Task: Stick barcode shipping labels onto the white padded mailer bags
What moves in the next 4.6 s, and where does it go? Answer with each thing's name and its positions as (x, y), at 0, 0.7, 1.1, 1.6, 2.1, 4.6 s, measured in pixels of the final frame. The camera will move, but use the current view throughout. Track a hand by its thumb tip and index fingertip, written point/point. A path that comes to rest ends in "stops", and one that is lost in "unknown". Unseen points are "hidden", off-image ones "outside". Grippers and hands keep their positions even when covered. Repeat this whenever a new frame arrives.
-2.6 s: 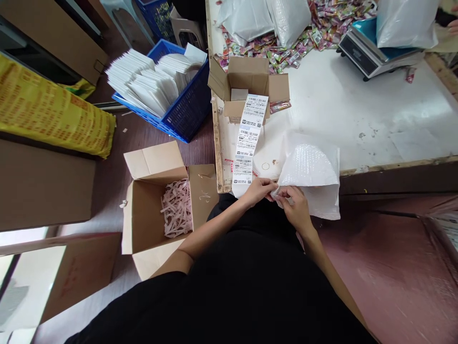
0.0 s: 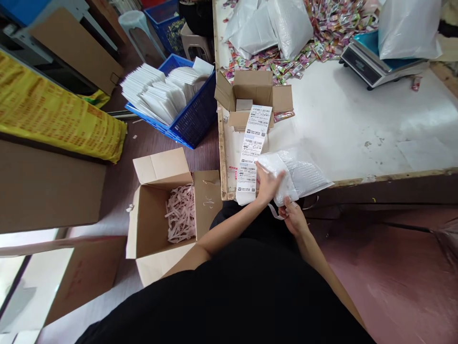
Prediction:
white padded mailer bag: (295, 178) (300, 170) (300, 170) (300, 170) (300, 170) hidden
thin adhesive liner strip: (275, 211) (271, 216) (185, 201) hidden hidden hidden
right hand: (287, 196)/(286, 204) (281, 192)/(277, 206) (249, 182)/(259, 171) (257, 196)/(265, 178) (264, 204)/(261, 207) unknown

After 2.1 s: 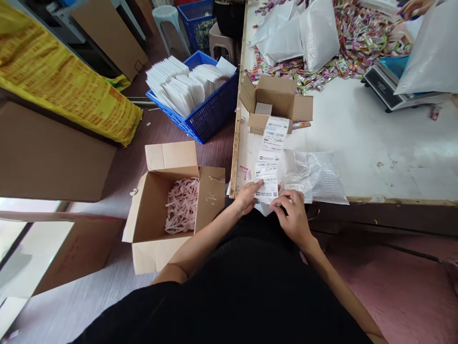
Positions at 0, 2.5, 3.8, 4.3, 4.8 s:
white padded mailer bag: (432, 53) hidden (324, 190) stops
strip of barcode shipping labels: (270, 159) (272, 155) (273, 150) stops
thin adhesive liner strip: hidden hidden hidden (287, 204) (405, 329)
left hand: (263, 180)/(268, 184) (259, 182)/(257, 179) (290, 196)/(284, 203) (292, 193)/(286, 204) (279, 190)/(285, 185)

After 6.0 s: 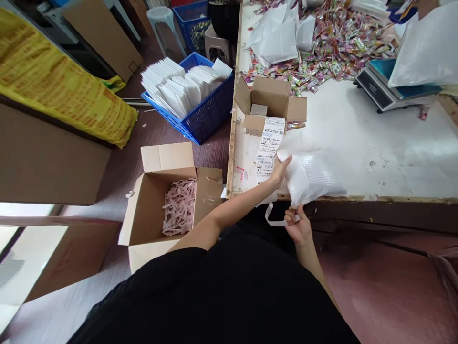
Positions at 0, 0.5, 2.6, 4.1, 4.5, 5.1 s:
white padded mailer bag: (311, 176) (299, 178) (299, 178) hidden hidden hidden
strip of barcode shipping labels: (268, 151) (268, 151) (253, 152) (253, 149) (253, 151) hidden
thin adhesive liner strip: (273, 219) (250, 209) hidden hidden hidden hidden
barcode shipping label: (265, 170) (265, 170) (305, 160) hidden hidden hidden
right hand: (301, 202)/(300, 210) (258, 188)/(258, 197) (305, 155)/(309, 155) unknown

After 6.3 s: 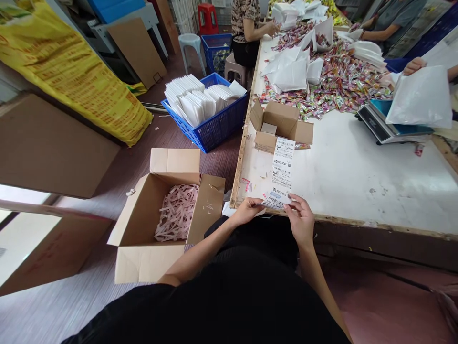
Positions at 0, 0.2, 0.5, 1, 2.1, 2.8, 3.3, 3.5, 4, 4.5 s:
white padded mailer bag: (422, 97) (422, 97) (422, 97) (422, 97) (422, 97) (422, 97) (422, 97) (422, 97) (381, 157) (344, 190)
strip of barcode shipping labels: (281, 173) (280, 174) (273, 178) (267, 177) (266, 176) (266, 175) (265, 174) (266, 175) (269, 171) (269, 176)
left hand: (269, 208)/(272, 208) (270, 209)/(273, 209) (269, 192)/(271, 197) (265, 189)/(268, 194) (264, 202)/(263, 200) (264, 201)/(263, 200) (263, 200)/(262, 200) (263, 199)/(262, 200) (261, 197)/(261, 200) (258, 194)/(253, 182)
right hand: (285, 205)/(288, 197) (285, 205)/(286, 201) (277, 211)/(274, 209) (279, 212)/(275, 211) (283, 216)/(282, 211) (282, 215)/(281, 209) (300, 208)/(301, 203) (338, 190)/(345, 187) (368, 178)/(377, 173) (368, 203)/(367, 199)

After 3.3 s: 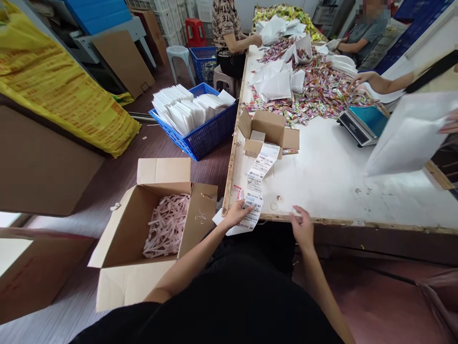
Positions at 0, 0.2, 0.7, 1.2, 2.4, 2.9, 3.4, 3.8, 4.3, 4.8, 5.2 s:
white padded mailer bag: (409, 134) (409, 134) (362, 161) (332, 193) (322, 218) (316, 216) (310, 216) (309, 213) (306, 207) (307, 207) (302, 202)
thin adhesive liner strip: hidden hidden hidden hidden hidden (298, 233) (392, 289) (369, 234) (323, 235) (285, 236) (274, 239)
left hand: (256, 207)/(255, 207) (256, 207)/(255, 208) (254, 205)/(253, 207) (251, 202)/(245, 190) (292, 217)/(288, 232) (289, 214)/(281, 220) (273, 204)/(282, 196) (278, 216)/(287, 217) (282, 196)/(276, 203) (288, 182)/(281, 178) (307, 207)/(299, 185)
right hand: (293, 213)/(294, 208) (327, 193)/(334, 189) (355, 180)/(362, 175) (356, 204)/(355, 200) (286, 230)/(286, 228) (320, 257)/(318, 261) (343, 252)/(348, 244) (331, 244)/(324, 238) (328, 231)/(327, 237) (308, 228)/(306, 234) (283, 224)/(281, 230)

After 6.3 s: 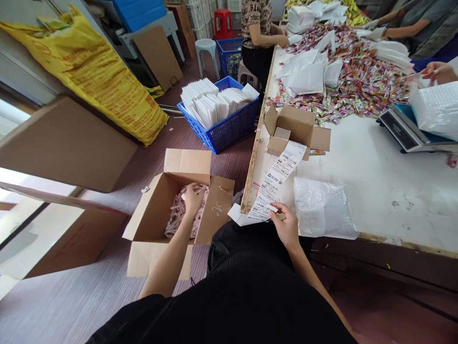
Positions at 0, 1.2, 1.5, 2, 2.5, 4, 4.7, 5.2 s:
white padded mailer bag: (437, 110) (437, 110) (437, 110) (437, 110) (437, 110) (364, 171) (351, 223) (341, 231)
strip of barcode shipping labels: (273, 182) (272, 176) (276, 179) (275, 175) (278, 181) (286, 177) (297, 180) (297, 180)
barcode shipping label: (262, 207) (318, 208) (317, 208) hidden hidden hidden hidden hidden
left hand: (207, 188)/(203, 186) (265, 189)/(267, 195) (268, 194)/(268, 195) (262, 188)/(263, 180) (267, 197)/(268, 190) (264, 196)/(261, 188) (310, 221)/(305, 216) (300, 191)/(292, 194)
right hand: (271, 211)/(271, 205) (304, 208)/(311, 193) (333, 204)/(350, 209) unknown

